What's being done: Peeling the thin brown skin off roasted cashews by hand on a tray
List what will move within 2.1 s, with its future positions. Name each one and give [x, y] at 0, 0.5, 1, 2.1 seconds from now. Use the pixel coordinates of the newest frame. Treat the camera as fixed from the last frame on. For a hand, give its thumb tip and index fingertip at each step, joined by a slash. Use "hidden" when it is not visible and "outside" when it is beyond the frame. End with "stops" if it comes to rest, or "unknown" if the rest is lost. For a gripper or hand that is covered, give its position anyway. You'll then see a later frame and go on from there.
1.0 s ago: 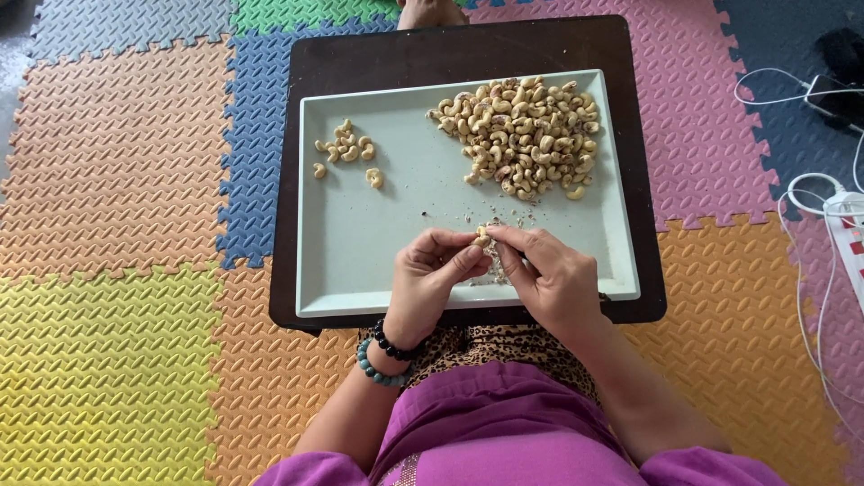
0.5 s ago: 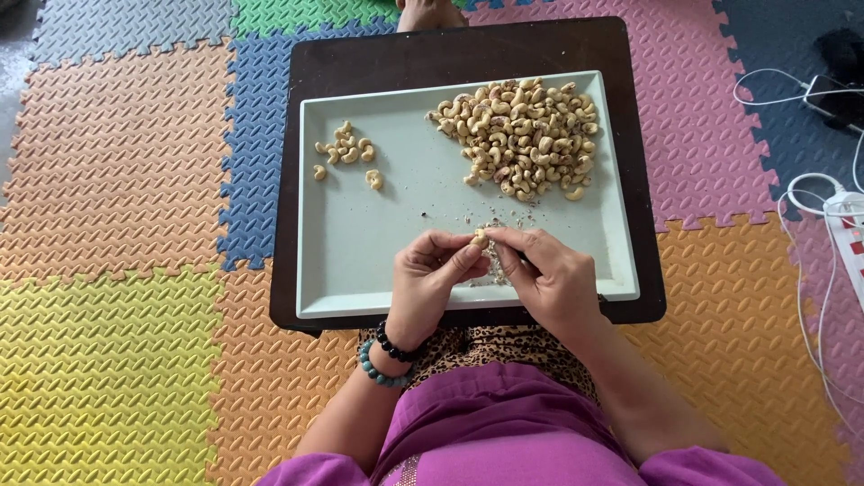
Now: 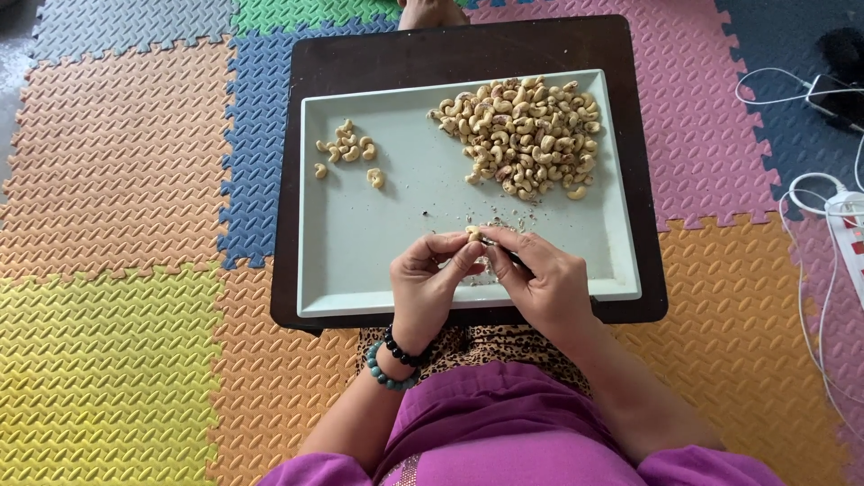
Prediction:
cashew nut: [474, 234] [478, 235] [476, 235] [394, 203]
small dark-handled knife: [521, 265] [527, 259] [525, 263] [566, 252]
left hand: [475, 245]/[468, 243] [477, 247]/[468, 244] [469, 243]/[475, 222] [501, 219]/[508, 203]
right hand: [488, 248]/[483, 232] [492, 238]/[486, 226] [490, 242]/[485, 228] [529, 232]/[526, 217]

